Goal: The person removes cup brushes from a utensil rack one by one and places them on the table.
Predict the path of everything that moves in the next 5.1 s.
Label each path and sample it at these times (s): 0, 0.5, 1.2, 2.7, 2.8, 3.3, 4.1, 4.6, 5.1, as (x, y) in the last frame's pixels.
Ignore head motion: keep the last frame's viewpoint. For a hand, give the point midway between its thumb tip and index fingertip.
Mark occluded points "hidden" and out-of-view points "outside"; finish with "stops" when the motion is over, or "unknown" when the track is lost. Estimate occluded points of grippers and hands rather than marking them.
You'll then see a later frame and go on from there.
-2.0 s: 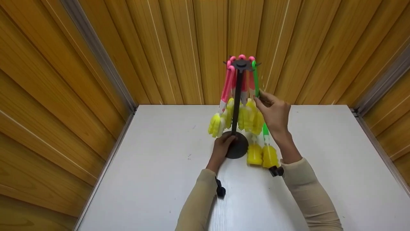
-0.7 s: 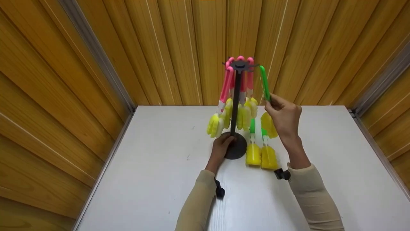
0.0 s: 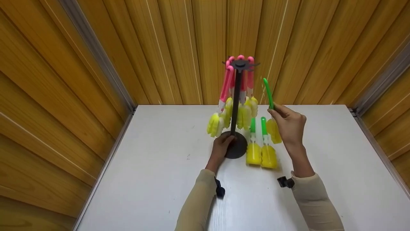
green-handled yellow sponge brush: (272, 112) (276, 120) (281, 128) (294, 139) (295, 138) (291, 137) (282, 141) (279, 143) (278, 144)
right hand: (274, 108) (279, 115) (284, 123) (299, 132) (300, 131) (296, 129) (286, 133) (283, 135) (281, 137)

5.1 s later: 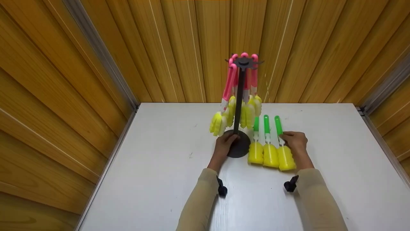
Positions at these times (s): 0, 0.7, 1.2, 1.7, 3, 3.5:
right hand: (285, 136) (285, 137) (285, 137) (285, 138) (261, 89) (257, 84)

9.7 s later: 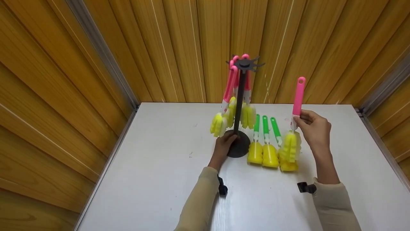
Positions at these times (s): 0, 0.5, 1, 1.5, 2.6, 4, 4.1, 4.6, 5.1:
pink-handled yellow sponge brush: (295, 120) (300, 125) (303, 131) (305, 139) (306, 136) (292, 143) stops
right hand: (300, 116) (304, 117) (307, 123) (308, 130) (309, 127) (296, 135) stops

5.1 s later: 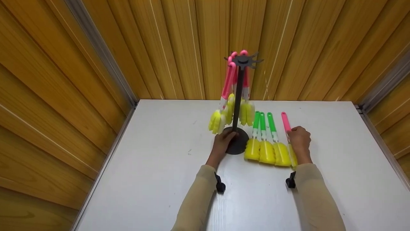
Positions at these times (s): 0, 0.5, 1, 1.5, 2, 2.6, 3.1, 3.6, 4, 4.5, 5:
left hand: (240, 134) (240, 133) (224, 137) (205, 123) (211, 112) (219, 103) (227, 98) (226, 98) (229, 100) stops
right hand: (294, 133) (287, 125) (267, 136) (247, 138) (237, 134) stops

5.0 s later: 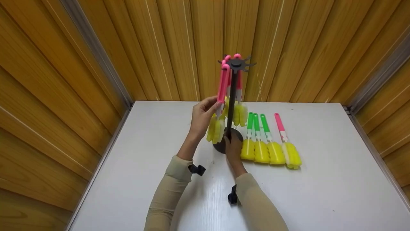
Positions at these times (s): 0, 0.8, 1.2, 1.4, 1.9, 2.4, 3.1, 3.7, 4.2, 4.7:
pink-handled yellow sponge brush: (220, 104) (216, 105) (214, 105) (211, 107) (205, 115) (199, 123) (200, 132) (201, 133) (205, 132) (205, 132)
left hand: (224, 102) (221, 101) (217, 102) (215, 104) (209, 112) (203, 120) (203, 126) (205, 126) (209, 125) (209, 126)

